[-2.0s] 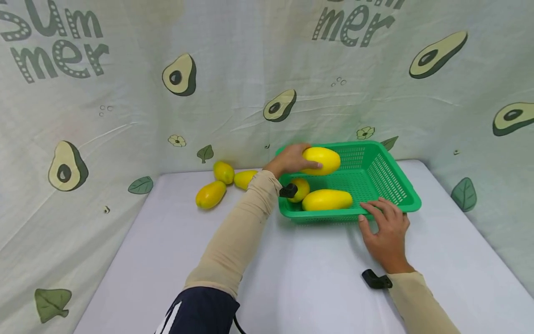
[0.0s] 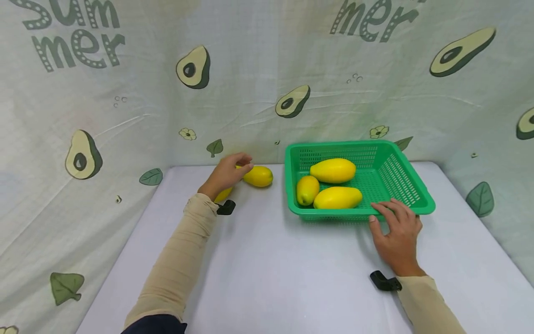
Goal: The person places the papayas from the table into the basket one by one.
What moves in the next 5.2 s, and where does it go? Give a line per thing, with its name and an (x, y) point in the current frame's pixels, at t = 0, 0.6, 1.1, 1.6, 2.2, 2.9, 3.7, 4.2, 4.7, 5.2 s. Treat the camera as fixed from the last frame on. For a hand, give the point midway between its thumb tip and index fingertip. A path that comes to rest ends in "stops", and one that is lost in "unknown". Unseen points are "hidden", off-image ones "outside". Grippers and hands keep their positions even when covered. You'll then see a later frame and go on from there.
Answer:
yellow papaya: (220, 192) (220, 192) (220, 192) (221, 189) (222, 189) (222, 189) (222, 187) (231, 186) (243, 185) (252, 182)
left hand: (253, 163) (238, 168) (226, 174) (221, 183) (223, 185) (222, 188) (220, 180) (230, 179) (244, 179) (252, 177)

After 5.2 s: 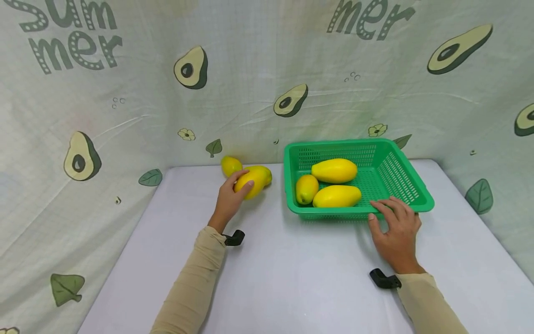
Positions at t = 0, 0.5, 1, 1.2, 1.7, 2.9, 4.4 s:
yellow papaya: (250, 182) (258, 176) (265, 170) (270, 168) (279, 168) (314, 169) (358, 169)
left hand: (251, 176) (257, 169) (264, 161) (270, 159) (279, 158) (320, 160) (366, 162)

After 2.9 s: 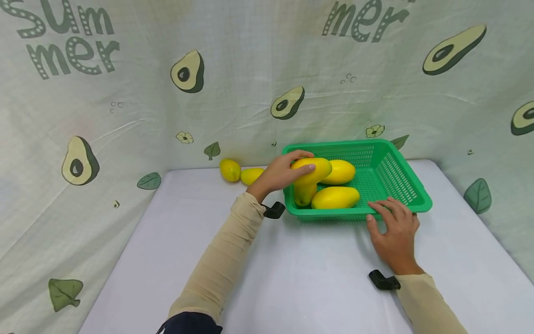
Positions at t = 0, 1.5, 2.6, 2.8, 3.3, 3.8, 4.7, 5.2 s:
yellow papaya: (310, 171) (354, 170) (382, 170) (383, 169) (372, 188) stops
left hand: (317, 162) (362, 163) (389, 162) (390, 161) (395, 161) (352, 159) (289, 149) (269, 159)

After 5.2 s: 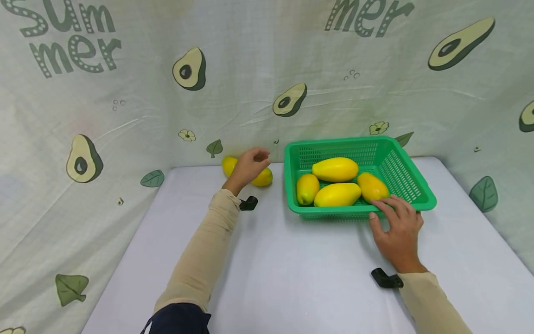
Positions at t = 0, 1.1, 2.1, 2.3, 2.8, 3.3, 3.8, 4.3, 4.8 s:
yellow papaya: (259, 176) (260, 175) (263, 173) (263, 173) (263, 173) (265, 166) (272, 157) (272, 153) (277, 145)
left hand: (271, 156) (271, 178) (273, 179) (272, 178) (272, 175) (273, 166) (278, 156) (277, 149) (278, 138)

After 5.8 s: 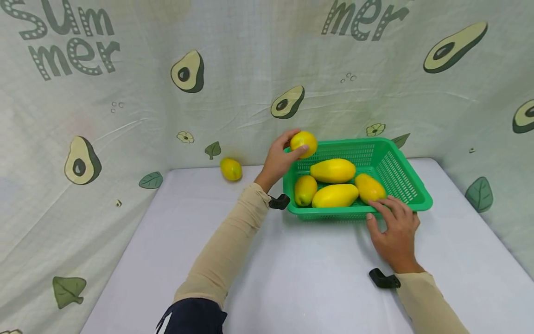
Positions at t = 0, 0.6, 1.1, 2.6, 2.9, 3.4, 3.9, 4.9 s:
yellow papaya: (304, 145) (320, 142) (335, 143) (373, 165) (370, 173) stops
left hand: (307, 137) (326, 134) (346, 137) (386, 140) (374, 145) (337, 145) (297, 143) (229, 163)

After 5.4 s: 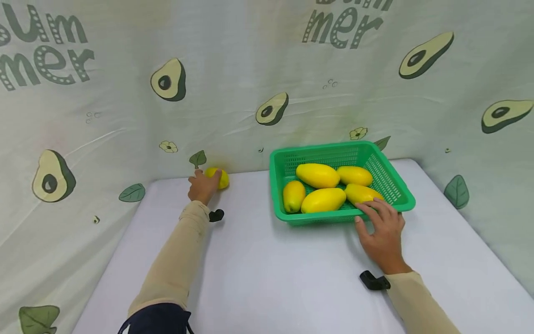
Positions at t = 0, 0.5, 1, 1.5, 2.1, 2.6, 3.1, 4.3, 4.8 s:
yellow papaya: (217, 178) (215, 177) (217, 177) (214, 177) (216, 173) (219, 164) (228, 158) (259, 150) (272, 145)
left hand: (208, 171) (210, 175) (212, 174) (207, 174) (212, 172) (217, 163) (227, 156) (258, 147) (270, 138)

